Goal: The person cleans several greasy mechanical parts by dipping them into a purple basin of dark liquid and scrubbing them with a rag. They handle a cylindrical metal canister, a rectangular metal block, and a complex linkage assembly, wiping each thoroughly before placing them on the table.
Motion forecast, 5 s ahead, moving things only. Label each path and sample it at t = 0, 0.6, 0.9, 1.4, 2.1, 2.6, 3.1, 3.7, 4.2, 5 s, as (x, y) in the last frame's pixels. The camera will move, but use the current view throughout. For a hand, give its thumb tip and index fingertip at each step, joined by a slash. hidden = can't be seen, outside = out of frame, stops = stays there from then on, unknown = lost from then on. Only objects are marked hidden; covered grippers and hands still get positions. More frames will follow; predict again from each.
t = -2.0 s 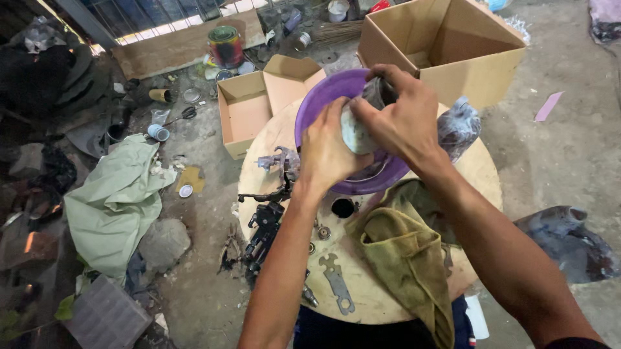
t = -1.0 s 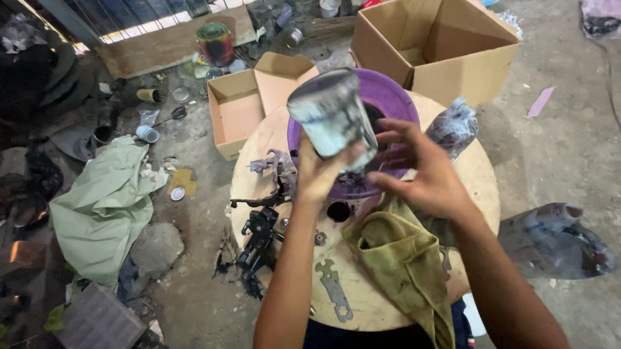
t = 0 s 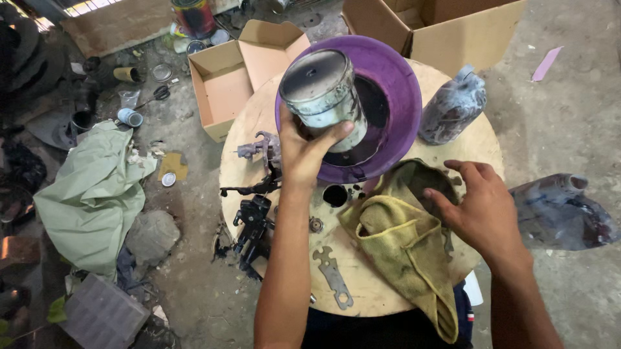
cylindrical metal canister: (324, 101) (323, 101) (319, 99) (335, 94) (360, 112) (366, 125) (358, 126) (371, 111) (353, 114) (367, 100)
olive-yellow rag: (406, 238) (405, 237) (404, 235) (405, 239) (395, 255) stops
left hand: (348, 126)/(309, 86) (348, 127)/(312, 87) (346, 131)/(311, 87) (366, 133)/(329, 92) (377, 149)/(342, 88) (290, 145)/(276, 122) (289, 148)/(278, 127) (293, 148)/(281, 132) (293, 146)/(282, 129) (299, 152)/(285, 136)
right hand: (427, 194)/(450, 166) (440, 189)/(447, 183) (441, 198)/(446, 186) (428, 208)/(434, 200) (338, 146)/(355, 70) (355, 113)/(382, 83) (348, 173)/(350, 96) (360, 153)/(344, 101) (336, 130)/(370, 82) (357, 134)/(347, 87)

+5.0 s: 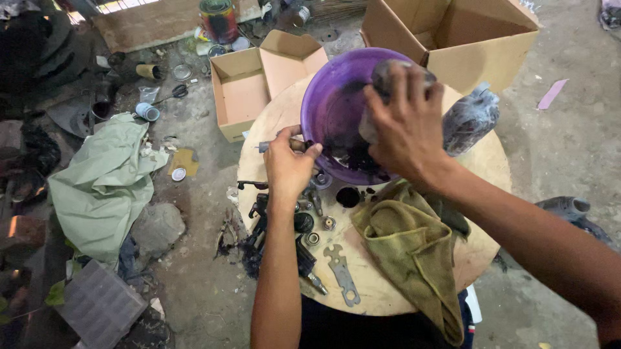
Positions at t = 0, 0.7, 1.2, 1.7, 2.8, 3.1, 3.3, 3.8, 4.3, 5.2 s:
cylindrical metal canister: (388, 102) (371, 118) (383, 100) (367, 123) (369, 72) (366, 75) (369, 71) (386, 81) (386, 98) (381, 105)
left hand: (318, 147)/(306, 131) (310, 145)/(305, 135) (311, 146)/(306, 139) (311, 146)/(306, 139) (308, 145)/(305, 142) (307, 146)/(305, 141) (306, 146)/(299, 137) (304, 149)/(274, 124) (309, 152)/(286, 120) (317, 151)/(295, 117)
right hand: (375, 134)/(371, 88) (377, 113)/(388, 96) (373, 140)/(378, 80) (353, 125)/(385, 95) (381, 117)/(355, 70) (378, 117)/(354, 80) (385, 117)/(362, 73) (387, 130)/(370, 92) (381, 142)/(365, 102) (379, 148)/(369, 108)

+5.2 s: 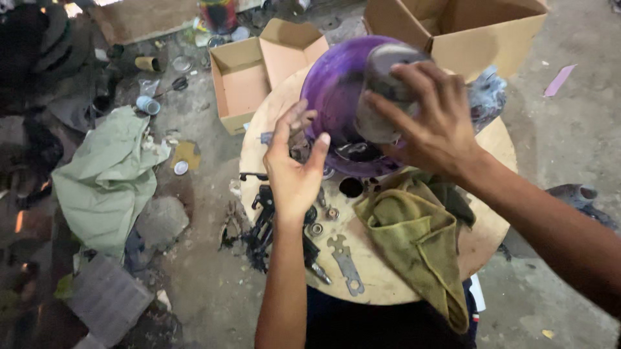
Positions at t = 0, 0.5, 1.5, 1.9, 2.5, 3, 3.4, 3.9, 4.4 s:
cylindrical metal canister: (390, 92) (402, 86) (350, 103) (329, 106) (329, 114) (335, 123) (326, 123) (332, 132) (349, 119)
olive-yellow rag: (416, 238) (416, 238) (412, 229) (416, 227) (413, 242) (408, 241) (412, 228) (406, 250) (417, 216)
left hand: (325, 138)/(303, 104) (359, 157)/(334, 88) (376, 126)/(341, 88) (332, 119)/(309, 90) (312, 130)/(316, 104) (326, 151)/(331, 120) (315, 147)/(314, 105) (319, 150)/(332, 120) (345, 121)/(331, 98)
right hand: (386, 137)/(378, 94) (386, 141)/(376, 94) (446, 188)/(460, 183) (464, 192)/(475, 178) (399, 148)/(404, 124) (409, 148)/(404, 143) (435, 127)/(412, 115) (412, 151)/(410, 145) (463, 105)/(442, 98)

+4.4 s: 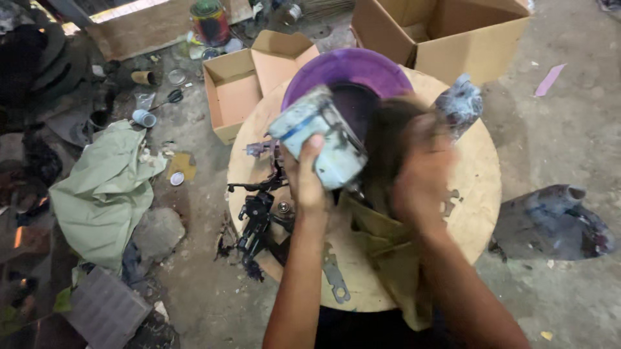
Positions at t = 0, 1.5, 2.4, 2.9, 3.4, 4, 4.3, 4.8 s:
cylindrical metal canister: (318, 139) (291, 144) (323, 132) (326, 125) (330, 129) (339, 123) (327, 115) (322, 109)
olive-yellow rag: (388, 228) (380, 245) (378, 247) (381, 254) (373, 247) (373, 243) (379, 261) (381, 265)
left hand: (314, 141)/(301, 119) (256, 142)/(278, 118) (311, 113)/(312, 103) (311, 112)/(315, 104) (321, 115)/(320, 105) (321, 115)/(322, 101) (312, 112)/(315, 99) (307, 112)/(310, 104)
right hand: (420, 120)/(402, 114) (360, 163)/(356, 152) (359, 140)/(354, 128) (358, 143)/(341, 131) (362, 108)/(363, 97) (366, 103)/(366, 93) (346, 156)/(347, 120) (347, 151)/(344, 115)

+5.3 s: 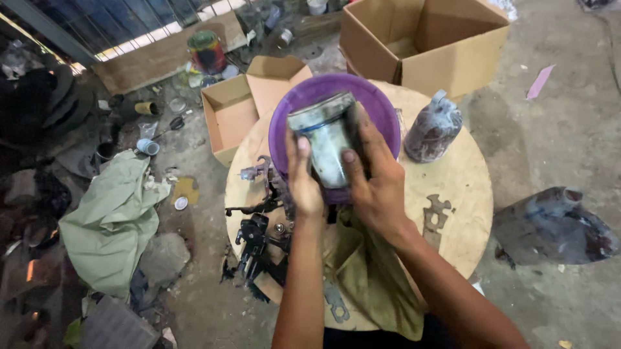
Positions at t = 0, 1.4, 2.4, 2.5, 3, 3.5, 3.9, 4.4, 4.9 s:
cylindrical metal canister: (326, 139) (313, 151) (308, 151) (323, 153) (309, 156) (326, 158) (315, 161) (307, 147) (315, 152)
olive-yellow rag: (369, 267) (365, 271) (362, 279) (362, 264) (363, 271) (364, 259) (362, 265) (360, 281) (361, 267)
left hand: (300, 145)/(299, 121) (283, 149)/(298, 132) (291, 147)/(312, 143) (303, 142)/(315, 139) (280, 156)/(305, 138) (304, 147)/(318, 143) (285, 156)/(307, 142) (291, 148)/(309, 139) (308, 145)/(299, 130)
right hand: (347, 155)/(354, 118) (340, 144)/(337, 125) (341, 173)/(328, 164) (350, 153)/(340, 144) (344, 160)/(338, 155) (344, 135)/(346, 123) (352, 160)/(352, 143) (333, 191)/(323, 164) (345, 167)/(345, 133)

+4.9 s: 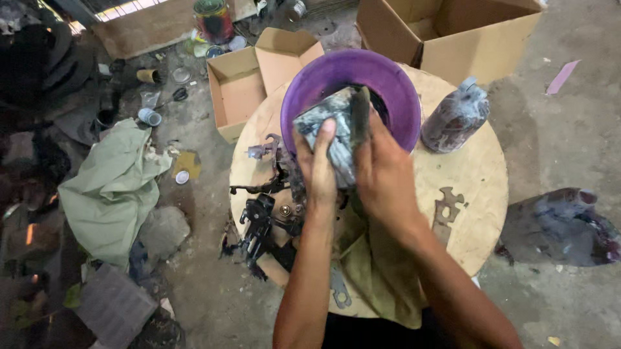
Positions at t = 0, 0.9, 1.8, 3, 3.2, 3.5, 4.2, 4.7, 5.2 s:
cylindrical metal canister: (331, 134) (325, 134) (333, 132) (332, 130) (342, 132) (315, 130) (316, 136) (324, 138) (337, 156)
olive-yellow rag: (374, 254) (379, 265) (376, 230) (371, 238) (379, 239) (383, 246) (375, 253) stops
flat metal multi-wrench: (442, 224) (442, 224) (442, 224) (442, 224) (442, 224) (442, 224) (440, 233) (463, 207) (330, 115)
left hand: (325, 126)/(315, 111) (319, 129)/(301, 109) (310, 116)/(323, 102) (319, 108)/(313, 99) (329, 111)/(307, 97) (305, 112)/(279, 99) (286, 124)/(300, 105) (292, 127)/(308, 114) (306, 131)/(332, 130)
right hand: (364, 150)/(366, 115) (355, 139)/(355, 108) (373, 115)/(373, 102) (358, 142)/(362, 131) (360, 124)/(372, 114) (398, 177)/(373, 159) (432, 247)/(463, 210) (463, 230)/(467, 214) (358, 121)/(374, 110)

